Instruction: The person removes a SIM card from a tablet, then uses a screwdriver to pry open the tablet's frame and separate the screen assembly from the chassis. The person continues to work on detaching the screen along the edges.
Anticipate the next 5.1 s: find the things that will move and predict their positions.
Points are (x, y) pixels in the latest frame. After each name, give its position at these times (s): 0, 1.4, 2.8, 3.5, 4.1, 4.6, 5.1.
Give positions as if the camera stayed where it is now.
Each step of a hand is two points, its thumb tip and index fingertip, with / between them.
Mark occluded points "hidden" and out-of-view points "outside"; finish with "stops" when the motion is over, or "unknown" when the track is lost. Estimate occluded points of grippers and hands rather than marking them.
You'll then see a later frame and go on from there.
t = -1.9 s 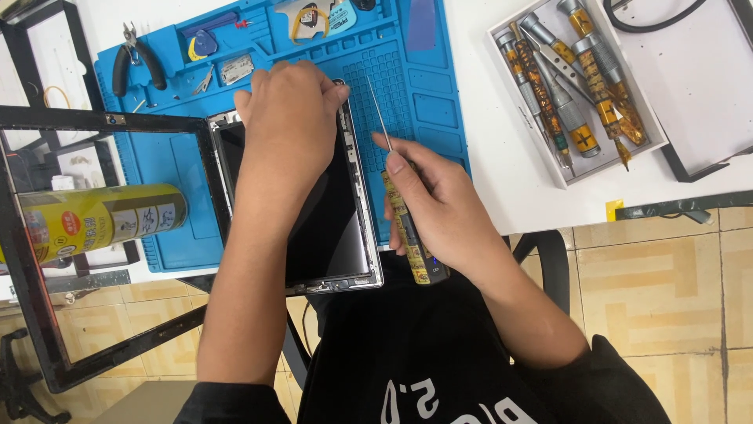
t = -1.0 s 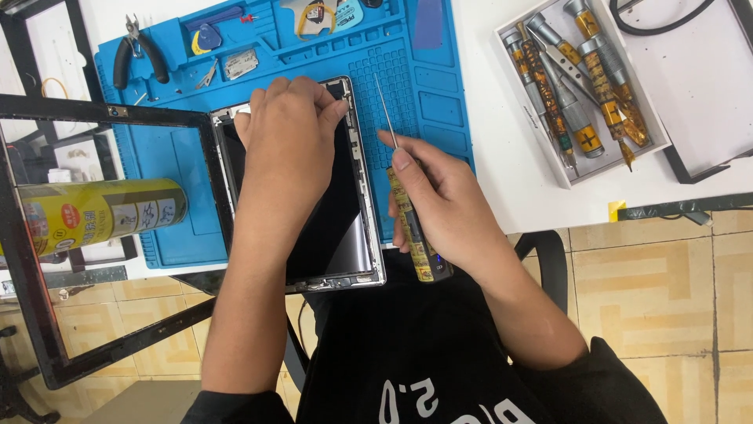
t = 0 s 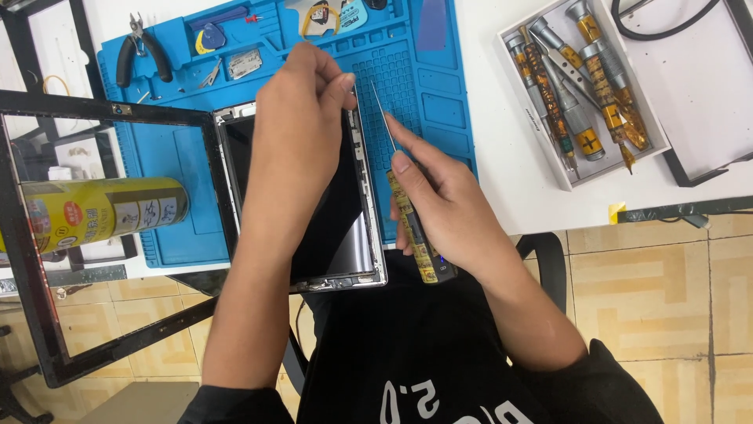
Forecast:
yellow and black electric screwdriver: (408, 214) (362, 189) (366, 186) (366, 186) (360, 180) stops
left hand: (344, 78)/(342, 85) (409, 341)/(409, 340) (412, 344)/(402, 335) (415, 346)/(403, 336) (412, 345)/(399, 337) stops
right hand: (393, 160)/(382, 111) (342, 157)/(355, 114) (346, 154)/(354, 112) (344, 152)/(354, 111) (337, 145)/(346, 106) (336, 141)/(346, 106) (336, 138)/(343, 104)

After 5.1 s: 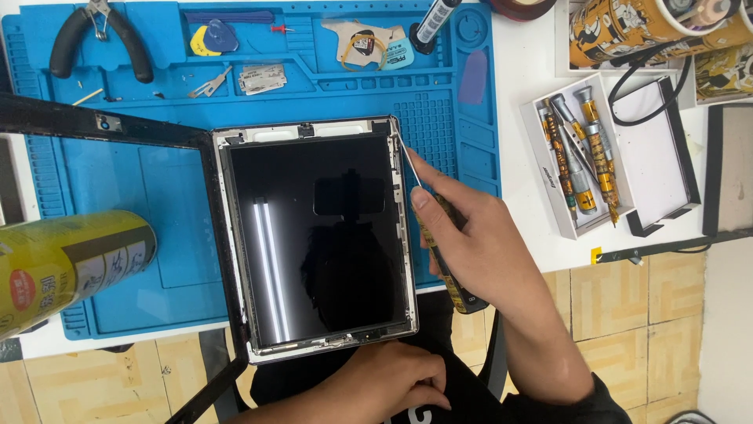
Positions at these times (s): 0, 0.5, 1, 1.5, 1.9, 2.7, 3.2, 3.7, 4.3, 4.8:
yellow and black electric screwdriver: (435, 234) (435, 235) (434, 233) (429, 232) (429, 232) (432, 235) outside outside outside outside
left hand: (448, 406)/(436, 397) (446, 406)/(441, 401) (444, 408)/(438, 402) (443, 412)/(438, 405) (440, 419)/(430, 407) outside outside outside outside outside
right hand: (416, 194)/(402, 151) (416, 197)/(401, 154) (412, 199)/(397, 148) (406, 198)/(391, 148) (403, 200)/(389, 149) (410, 199)/(394, 143) outside outside outside outside

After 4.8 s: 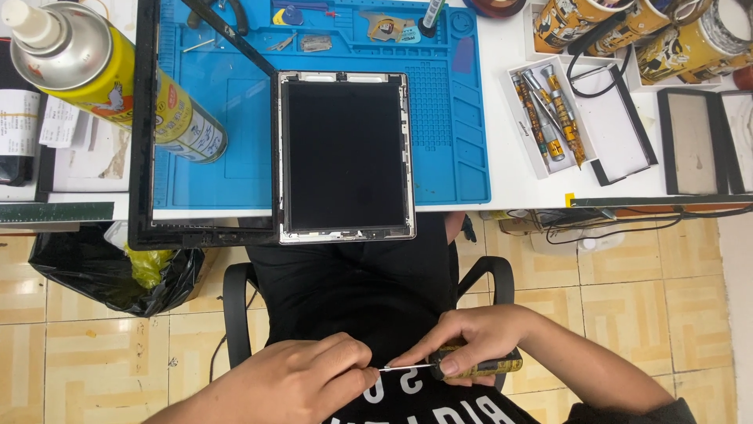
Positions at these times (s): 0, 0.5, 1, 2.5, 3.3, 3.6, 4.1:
yellow and black electric screwdriver: (458, 364) (457, 364) (455, 362) (526, 180) (477, 323) (489, 322) (491, 121)
right hand: (445, 371)/(394, 368) (443, 370)/(393, 366) (441, 369)/(391, 364) (509, 200)/(470, 154) (469, 347)/(410, 314) (484, 341)/(425, 316) (470, 133)/(449, 86)

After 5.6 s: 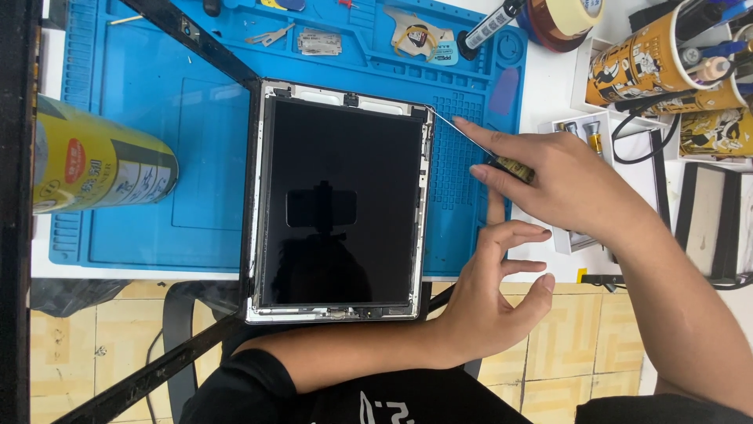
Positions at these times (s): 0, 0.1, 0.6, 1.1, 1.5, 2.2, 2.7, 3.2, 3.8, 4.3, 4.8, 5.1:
yellow and black electric screwdriver: (513, 168) (513, 168) (509, 165) (503, 160) (507, 164) (506, 164) (501, 163) (496, 163) (493, 162) (491, 161) (485, 160) (482, 160)
left hand: (554, 284)/(538, 233) (553, 283)/(539, 233) (552, 282)/(538, 232) (547, 282)/(536, 233) (547, 285)/(536, 233) (546, 285)/(533, 235) (543, 285)/(532, 236) (540, 285)/(528, 237) (538, 285)/(528, 236) (538, 285)/(524, 236) (535, 285)/(521, 234) (536, 286)/(518, 232)
right hand: (481, 174)/(455, 124) (481, 173)/(455, 124) (476, 171)/(451, 122) (470, 166)/(446, 116) (473, 169)/(449, 121) (472, 169)/(447, 121) (468, 168)/(444, 120) (463, 169)/(437, 119) (458, 167)/(432, 119) (456, 166)/(428, 117) (448, 166)/(422, 117) (446, 164)/(420, 115)

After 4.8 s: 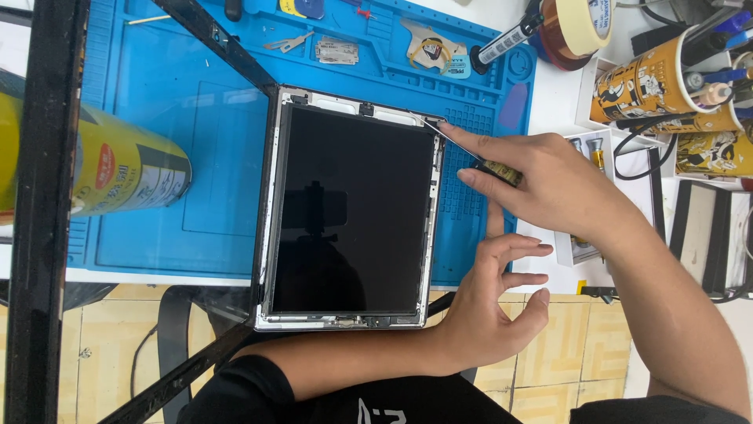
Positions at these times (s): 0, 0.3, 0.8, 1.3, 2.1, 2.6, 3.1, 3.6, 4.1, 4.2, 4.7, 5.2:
yellow and black electric screwdriver: (501, 173) (499, 172) (495, 173) (490, 171) outside outside outside outside outside outside (557, 236) (518, 188)
left hand: (548, 297)/(535, 246) (549, 298)/(533, 245) (547, 299)/(531, 246) (545, 298)/(531, 238) outside/(529, 398) outside outside outside outside (327, 417)/outside (491, 411)/(516, 423) (565, 305)/(588, 286)
right hand: (464, 177)/(439, 128) (462, 176)/(437, 126) (460, 178)/(433, 127) (454, 176)/(427, 126) outside/(569, 370) outside outside outside outside outside (524, 242)/(500, 176) (486, 193)/(459, 139)

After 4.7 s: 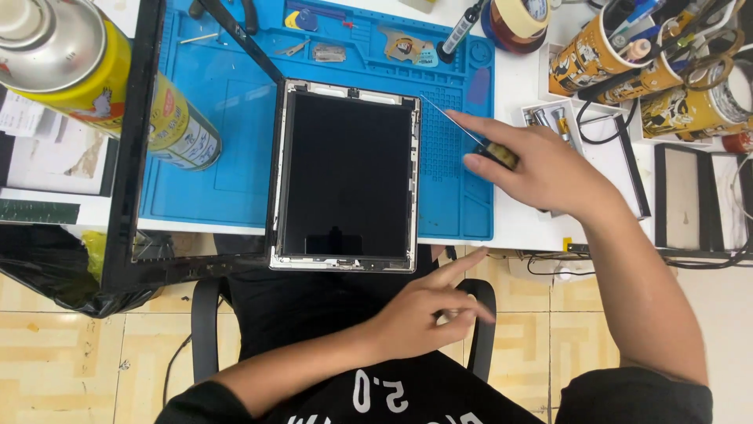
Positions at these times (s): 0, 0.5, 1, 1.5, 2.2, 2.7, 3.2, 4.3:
yellow and black electric screwdriver: (498, 154) (472, 131) (469, 129) (461, 127) (450, 125) (448, 124) (442, 122) (437, 121)
left hand: (466, 315)/(486, 321) (510, 207)/(526, 189) (507, 202)/(523, 187) (505, 205)/(521, 189) (501, 205)/(519, 189) (498, 203)/(517, 187) stops
right hand: (472, 161)/(449, 115) (446, 138)/(423, 101) (442, 136)/(420, 99) (434, 133)/(412, 96) (426, 133)/(401, 95) (422, 131)/(398, 96) (416, 130)/(391, 94) (410, 130)/(387, 93)

